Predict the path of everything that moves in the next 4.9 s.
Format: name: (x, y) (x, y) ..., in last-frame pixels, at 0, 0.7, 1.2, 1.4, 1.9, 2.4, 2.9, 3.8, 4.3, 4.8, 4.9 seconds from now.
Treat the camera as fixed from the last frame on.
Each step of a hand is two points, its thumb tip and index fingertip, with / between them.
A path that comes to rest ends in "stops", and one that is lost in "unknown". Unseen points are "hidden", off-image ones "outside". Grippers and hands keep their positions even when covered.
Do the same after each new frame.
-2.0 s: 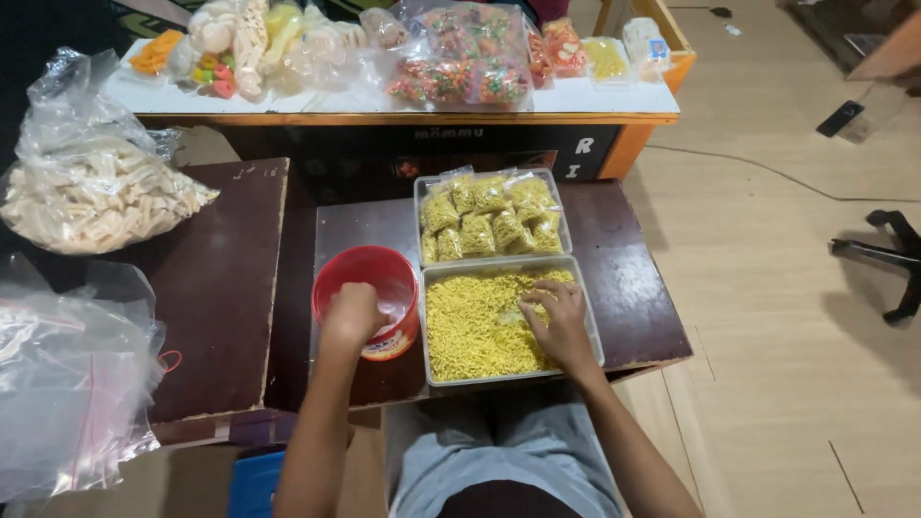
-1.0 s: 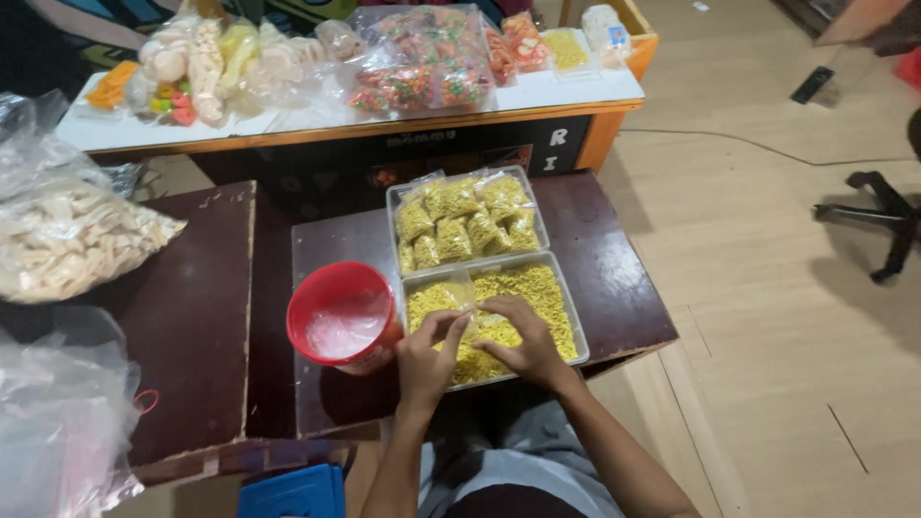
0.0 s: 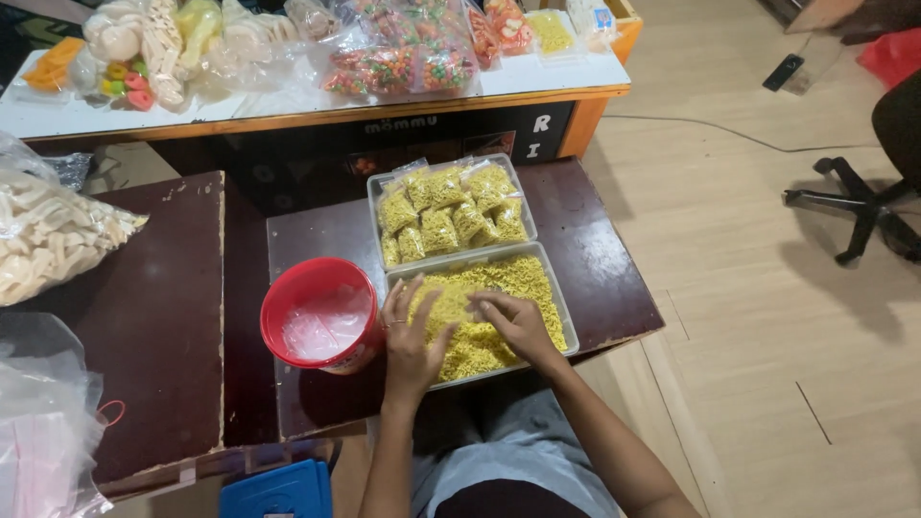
small clear zip bag: (448, 307) (454, 316) (450, 311) (450, 311) (449, 310) (457, 311) (479, 309) (453, 320) (452, 318) (466, 318) (469, 318)
small clear plastic scoop: (476, 309) (484, 310) (502, 298) (500, 299) (496, 300) (494, 304) (500, 300) (495, 311) (493, 316) (498, 306) (497, 305)
left hand: (456, 321)/(439, 290) (464, 333)/(452, 299) (463, 329)/(452, 294) (465, 330)/(450, 295) (465, 330)/(448, 293) (473, 330)/(458, 300) (499, 323)/(483, 295) (465, 332)/(455, 304) (467, 335)/(451, 305) (479, 330)/(464, 305) (484, 329)/(471, 305)
right hand: (481, 306)/(467, 296) (488, 299)/(490, 296) (509, 301)/(506, 291) (535, 278)/(535, 267) (494, 301)/(497, 300) (502, 301)/(498, 302) (508, 298)/(509, 296) (527, 297)/(524, 293) (498, 316)/(498, 320) (509, 296)/(504, 296) (507, 298)/(504, 297)

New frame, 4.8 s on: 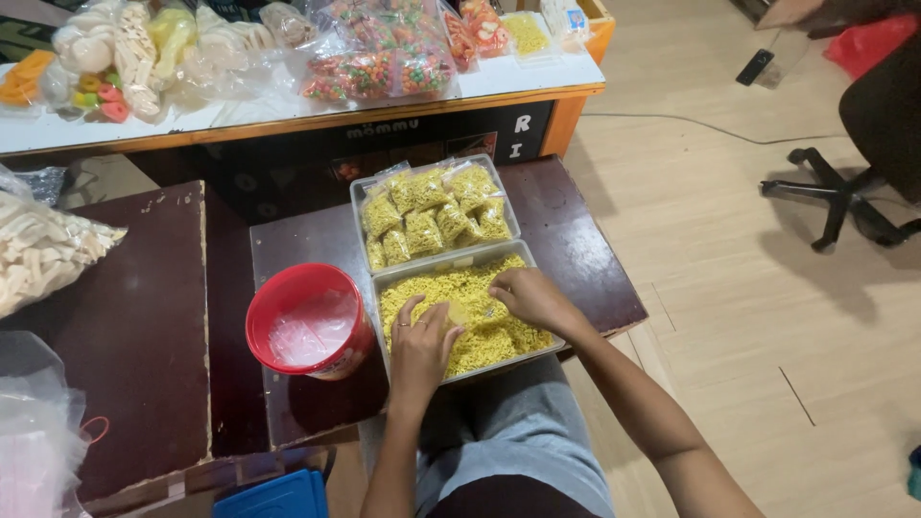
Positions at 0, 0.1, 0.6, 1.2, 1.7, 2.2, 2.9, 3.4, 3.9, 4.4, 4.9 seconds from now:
small clear plastic scoop: (482, 304) (481, 302) (483, 301) (496, 286) (475, 302) (474, 312) (486, 300) (497, 284) (498, 300) (477, 310) (483, 304)
left hand: (464, 329)/(448, 305) (469, 327)/(456, 303) (477, 323)/(466, 298) (450, 332)/(439, 305) (453, 333)/(439, 305) (455, 338)/(437, 305) (482, 326)/(467, 294) (470, 319)/(457, 289) (456, 335)/(440, 305) (456, 338)/(440, 306) (463, 335)/(448, 306)
right hand: (492, 293)/(488, 293) (490, 295)/(487, 294) (497, 289)/(496, 288) (511, 283)/(507, 278) (485, 310)/(486, 309) (483, 313)/(484, 314) (495, 295)/(495, 292) (514, 278)/(514, 274) (512, 298)/(510, 297) (481, 313)/(482, 315) (492, 295)/(487, 294)

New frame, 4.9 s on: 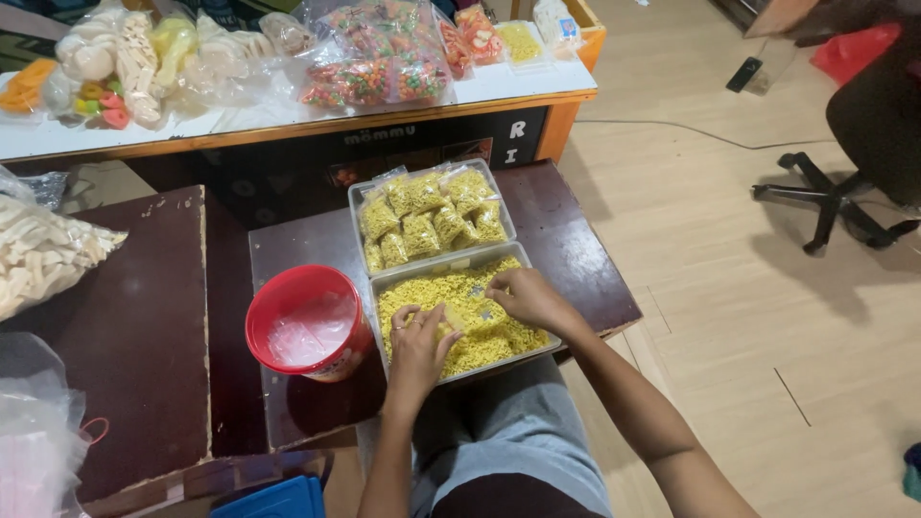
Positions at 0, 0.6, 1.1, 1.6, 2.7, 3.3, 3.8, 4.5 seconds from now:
small clear zip bag: (448, 318) (464, 314) (440, 323) (439, 323) (464, 309) (438, 317) (440, 321) (450, 318)
small clear plastic scoop: (479, 304) (486, 295) (495, 298) (469, 314) (488, 286) (496, 298) (474, 316) (479, 300)
left hand: (460, 335)/(445, 306) (478, 328)/(466, 298) (454, 339)/(438, 309) (453, 340)/(438, 310) (474, 323)/(458, 293) (449, 333)/(433, 303) (453, 337)/(436, 307) (462, 333)/(446, 305)
right hand: (488, 295)/(483, 295) (504, 285)/(503, 283) (506, 299)/(504, 295) (472, 317)/(474, 320) (503, 274)/(501, 272) (506, 295)/(508, 296) (478, 319)/(481, 320) (490, 294)/(489, 293)

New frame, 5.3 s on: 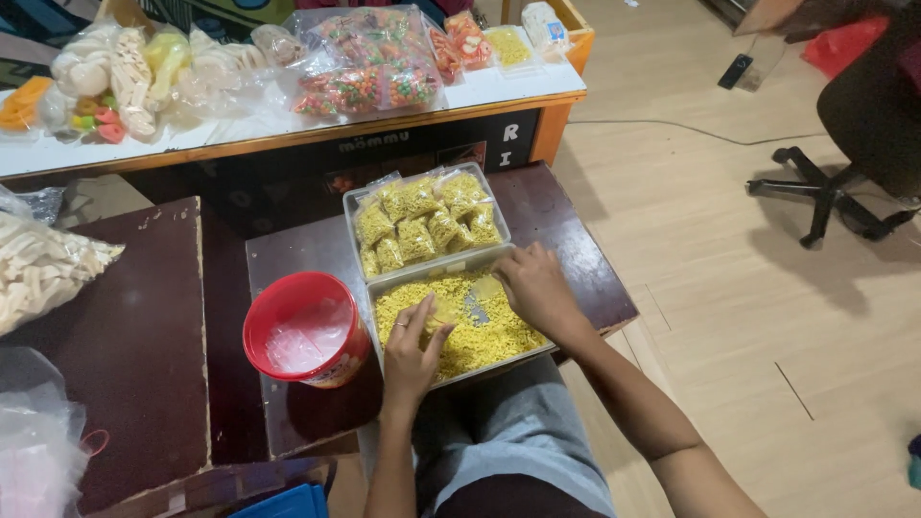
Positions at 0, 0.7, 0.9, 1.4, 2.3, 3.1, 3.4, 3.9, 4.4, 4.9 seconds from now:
small clear plastic scoop: (486, 288) (468, 314) (461, 318) (470, 311) (480, 293) (456, 303) (463, 286) (462, 295) (457, 307) (471, 292)
left hand: (451, 326)/(431, 292) (446, 337)/(426, 309) (446, 338)/(428, 309) (454, 341)/(436, 311) (471, 333)/(445, 300) (459, 324)/(448, 305) stops
right hand: (497, 275)/(496, 274) (470, 319)/(472, 321) (464, 322)/(468, 326) (480, 303)/(480, 302) (497, 284)/(497, 281) (468, 296)/(463, 293) (480, 283)/(473, 279) (484, 285)/(475, 284) (469, 298)/(463, 294) (486, 285)/(483, 279)

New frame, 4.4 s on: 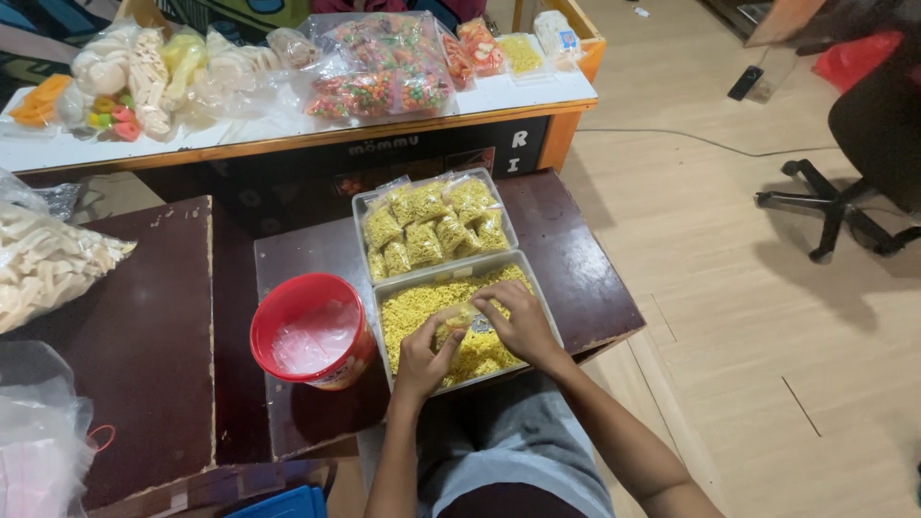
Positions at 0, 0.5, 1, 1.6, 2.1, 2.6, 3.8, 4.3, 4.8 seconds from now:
small clear plastic scoop: (465, 312) (479, 297) (459, 317) (464, 315) (454, 321) (456, 319) (468, 304) hidden hidden
right hand: (477, 303)/(471, 299) (494, 290)/(491, 285) (476, 307)/(470, 308) (491, 301)/(475, 304) (471, 309)/(457, 312) (480, 308)/(464, 314) (493, 296)/(480, 293) (469, 323)/(461, 317) (469, 316)/(466, 315)

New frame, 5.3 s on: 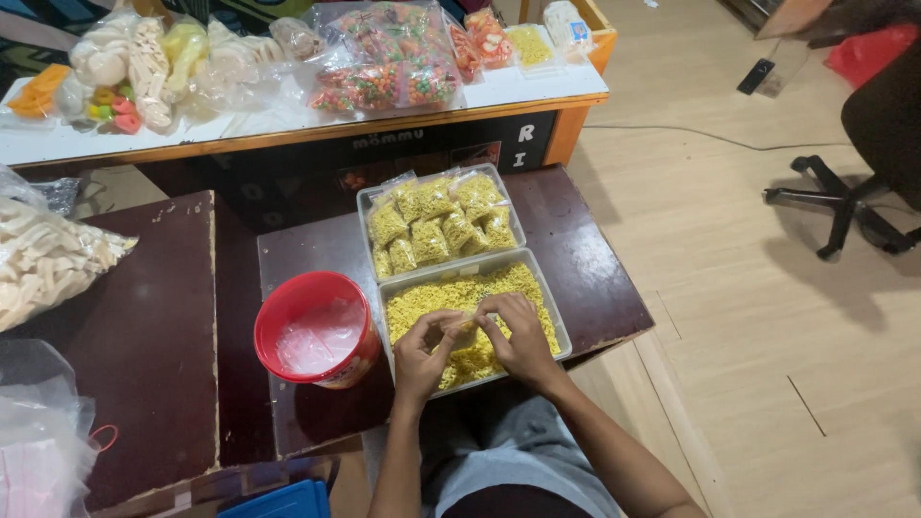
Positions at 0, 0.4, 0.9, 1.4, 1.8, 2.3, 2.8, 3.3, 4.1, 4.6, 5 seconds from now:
small clear zip bag: (460, 329) (461, 333) (463, 330) (461, 332) (461, 330) (460, 332) (462, 336) (463, 337) (460, 327) (473, 196) (469, 197)
left hand: (460, 326)/(458, 312) (459, 324)/(460, 322) (453, 322)/(455, 321) (453, 326)/(454, 324) (452, 322)/(452, 321) (453, 324)/(456, 318) (452, 326)/(454, 327) (448, 324)/(451, 328) (429, 317)/(430, 322) (438, 315)/(430, 315) (436, 319)/(434, 317)
right hand: (479, 317)/(476, 318) (471, 324)/(469, 315) (477, 320)/(476, 318) (468, 326)/(468, 324) (471, 322)/(470, 320) (463, 327)/(465, 326) (466, 331)/(475, 327) (471, 331)/(487, 330) (459, 354)/(474, 317) (458, 203)/(477, 200) (474, 222)/(475, 218)

